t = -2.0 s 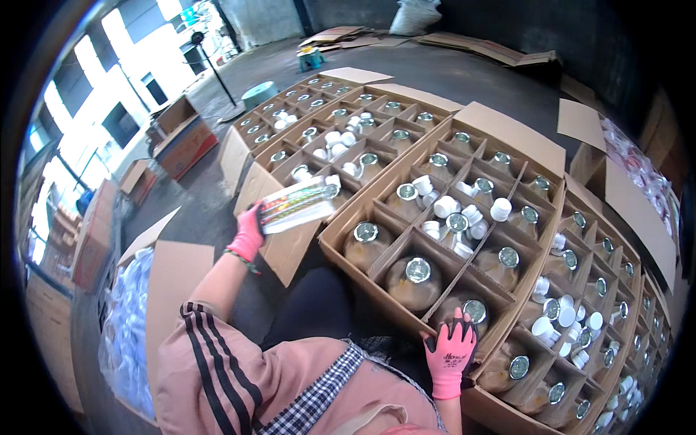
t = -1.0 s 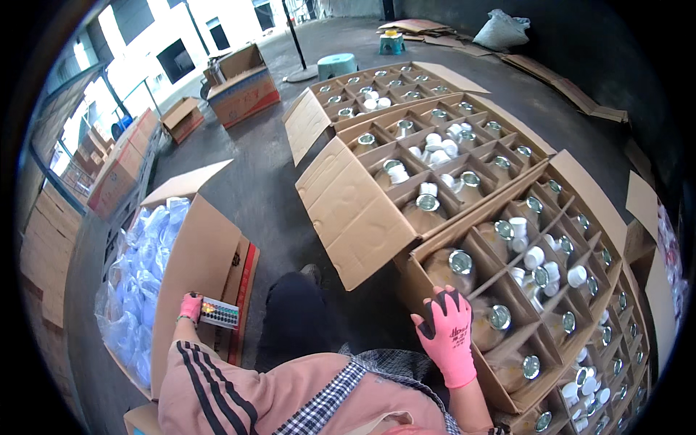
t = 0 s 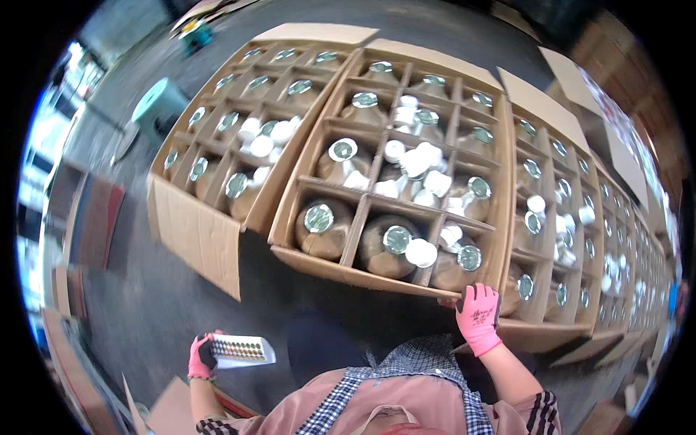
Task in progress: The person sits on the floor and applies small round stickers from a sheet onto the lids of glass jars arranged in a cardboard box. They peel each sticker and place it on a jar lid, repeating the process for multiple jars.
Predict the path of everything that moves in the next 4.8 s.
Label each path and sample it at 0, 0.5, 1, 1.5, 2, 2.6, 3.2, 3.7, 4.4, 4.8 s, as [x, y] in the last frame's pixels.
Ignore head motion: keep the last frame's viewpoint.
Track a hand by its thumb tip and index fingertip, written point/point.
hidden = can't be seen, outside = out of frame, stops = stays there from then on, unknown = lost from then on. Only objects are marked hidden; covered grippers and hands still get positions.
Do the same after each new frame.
sheet of round gold stickers: [241, 350] [282, 237] [240, 274] [342, 173] [374, 241] [342, 288] [337, 298] [342, 300] [358, 312] [355, 312]
left hand: [209, 339]/[213, 342] [231, 233]/[246, 228] [193, 300]/[206, 288] [273, 193]/[280, 186] [337, 210]/[347, 210] [323, 253]/[334, 256] [336, 286]/[344, 286] [345, 283]/[352, 287] [344, 275]/[350, 282] [341, 273]/[348, 281]
right hand: [459, 300]/[466, 293] [456, 295]/[457, 290] [441, 298]/[441, 289] [451, 297]/[452, 291] [471, 305]/[482, 289] [449, 304]/[463, 288] [350, 301]/[360, 284] [361, 301]/[361, 292] [463, 276]/[465, 269] [468, 268]/[478, 260]

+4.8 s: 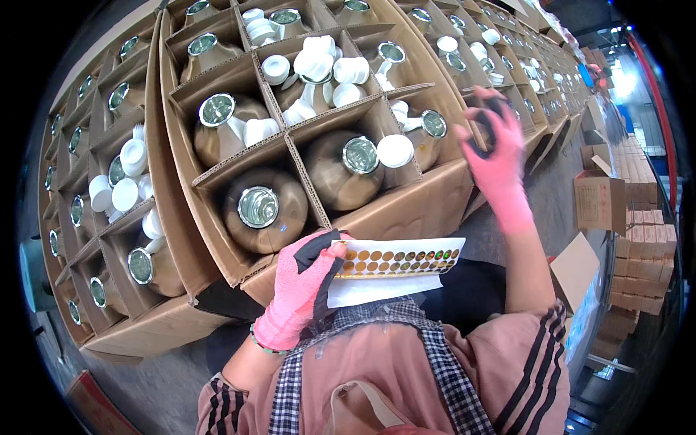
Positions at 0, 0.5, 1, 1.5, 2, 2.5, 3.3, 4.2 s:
sheet of round gold stickers: [394, 268] [364, 274] [364, 280] [374, 274] [392, 287] [370, 259] [352, 248] [354, 259]
left hand: [344, 243]/[349, 242] [345, 263]/[347, 250] [357, 272]/[349, 254] [355, 257]/[353, 237] [366, 278]/[363, 257] [326, 258]/[319, 236] [300, 256]/[291, 235] [296, 267]/[293, 252]
right hand: [459, 136]/[467, 122] [380, 257]/[388, 244] [365, 265]/[368, 249] [378, 243]/[371, 229] [360, 181]/[357, 175] [402, 212]/[403, 158] [424, 228]/[427, 211] [415, 231]/[423, 206]

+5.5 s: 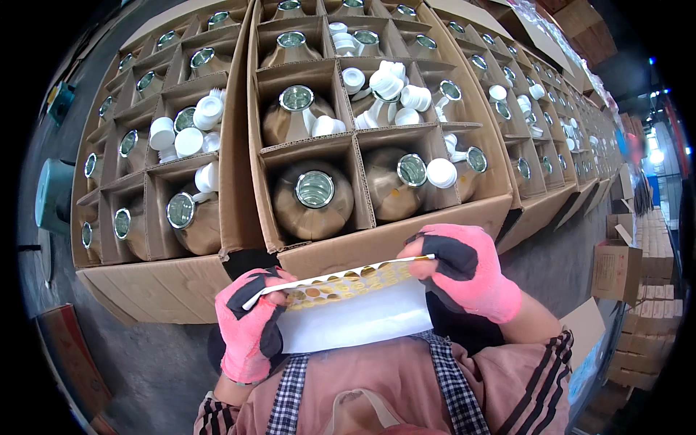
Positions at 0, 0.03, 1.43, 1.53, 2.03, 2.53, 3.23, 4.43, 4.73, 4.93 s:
sheet of round gold stickers: [353, 302] [353, 301] [348, 293] [347, 293] [344, 289] [363, 318] [366, 321] [385, 235] [401, 205] [406, 199]
left hand: [282, 300]/[288, 288] [280, 300]/[286, 287] [276, 279]/[282, 276] [276, 279]/[283, 275] [275, 276]/[282, 270] [338, 319]/[345, 306] [327, 319]/[334, 308] [333, 246]/[324, 228] [335, 199]/[330, 193] [355, 205]/[341, 190]
right hand: [415, 269]/[412, 259] [415, 272]/[411, 261] [412, 251]/[412, 234] [411, 251]/[412, 234] [423, 249]/[419, 243] [332, 227]/[329, 217] [315, 221]/[300, 201] [422, 203]/[426, 189] [437, 175]/[437, 166] [442, 171]/[442, 161]

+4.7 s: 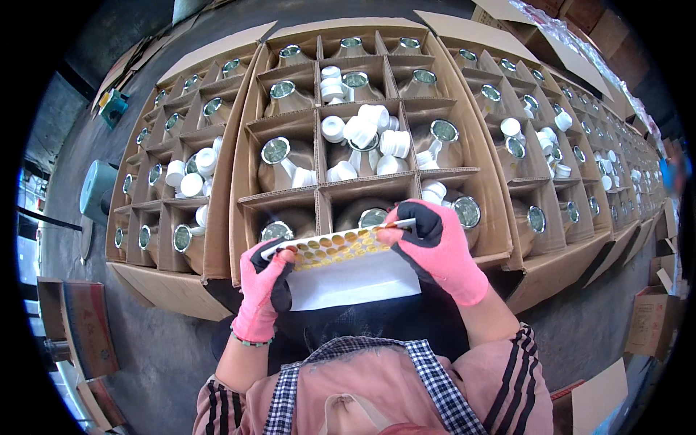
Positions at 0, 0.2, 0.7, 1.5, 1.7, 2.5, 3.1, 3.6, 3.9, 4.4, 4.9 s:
sheet of round gold stickers: [346, 263] [353, 258] [346, 256] [345, 253] [344, 253] [356, 250] [357, 251] [359, 249] [356, 248] [356, 246] [345, 251]
white plastic caps: [365, 125] [365, 125] [365, 125] [365, 125] [365, 125] [365, 125] [365, 125] [365, 125] [363, 126] [383, 88] [368, 100]
left hand: [286, 251]/[289, 243] [303, 258]/[301, 241] [296, 247]/[300, 243] [296, 244]/[301, 243] [295, 242]/[298, 243] [295, 239]/[294, 241] [297, 240]/[297, 244] [304, 238]/[305, 239] [307, 239]/[306, 238] stops
right hand: [383, 236]/[389, 225] [394, 231]/[399, 218] [387, 235]/[389, 221] [401, 234]/[391, 218] [401, 239]/[390, 226] [473, 162]/[474, 155] [449, 151]/[449, 147] [429, 125]/[429, 110] [365, 145]/[361, 111] [384, 98]/[405, 75] [386, 228]/[393, 211]

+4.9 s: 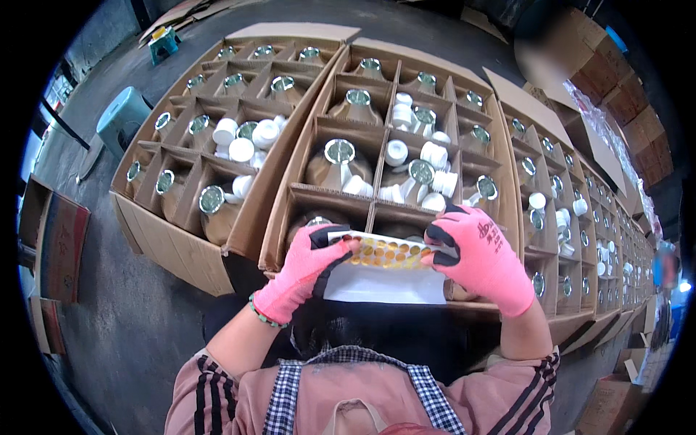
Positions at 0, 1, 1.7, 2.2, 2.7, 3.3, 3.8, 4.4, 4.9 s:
sheet of round gold stickers: [387, 265] [392, 267] [396, 272] [397, 278] [398, 278] [392, 268] [389, 266] [399, 275] [396, 278]
left hand: [356, 244]/[353, 241] [352, 245]/[352, 241] [353, 247]/[352, 241] [360, 252]/[360, 246] [358, 250]/[358, 243] [357, 249]/[355, 244] [357, 246]/[355, 241] [366, 255]/[365, 251] [372, 255]/[369, 254]
right hand: [432, 255]/[442, 242] [444, 261]/[450, 246] [464, 219]/[472, 209] [415, 189]/[414, 183] [454, 201]/[463, 179] [436, 260]/[442, 250] [440, 263]/[436, 254] [349, 172]/[353, 165] [342, 172]/[329, 163]

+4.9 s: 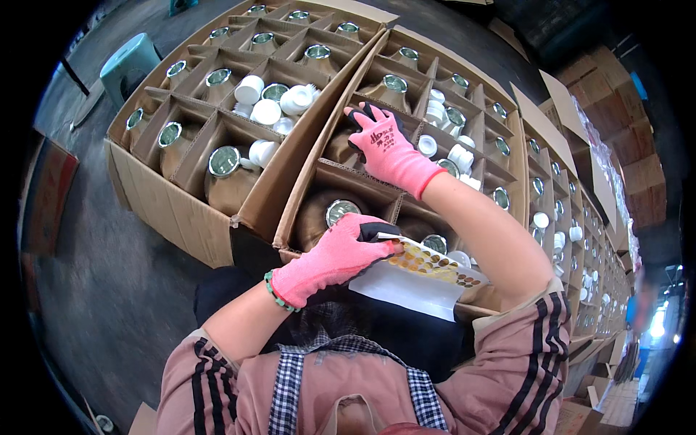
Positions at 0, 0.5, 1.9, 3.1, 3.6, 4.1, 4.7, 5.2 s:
sheet of round gold stickers: [419, 274] [419, 268] [411, 261] [420, 268] [419, 267] [411, 259] [414, 258] [414, 254]
left hand: [399, 248]/[393, 246] [389, 242]/[387, 239] [384, 236]/[380, 230] [383, 239]/[378, 235] [386, 237]/[382, 231] [387, 234]/[383, 228] [391, 239]/[389, 230] [390, 237]/[389, 229]
right hand: [368, 155]/[356, 144] [458, 190]/[467, 173] [456, 273]/[455, 256] [495, 158]/[495, 151] [498, 145]/[496, 138] [450, 255]/[460, 230] [451, 252]/[459, 243] [451, 249]/[458, 239]

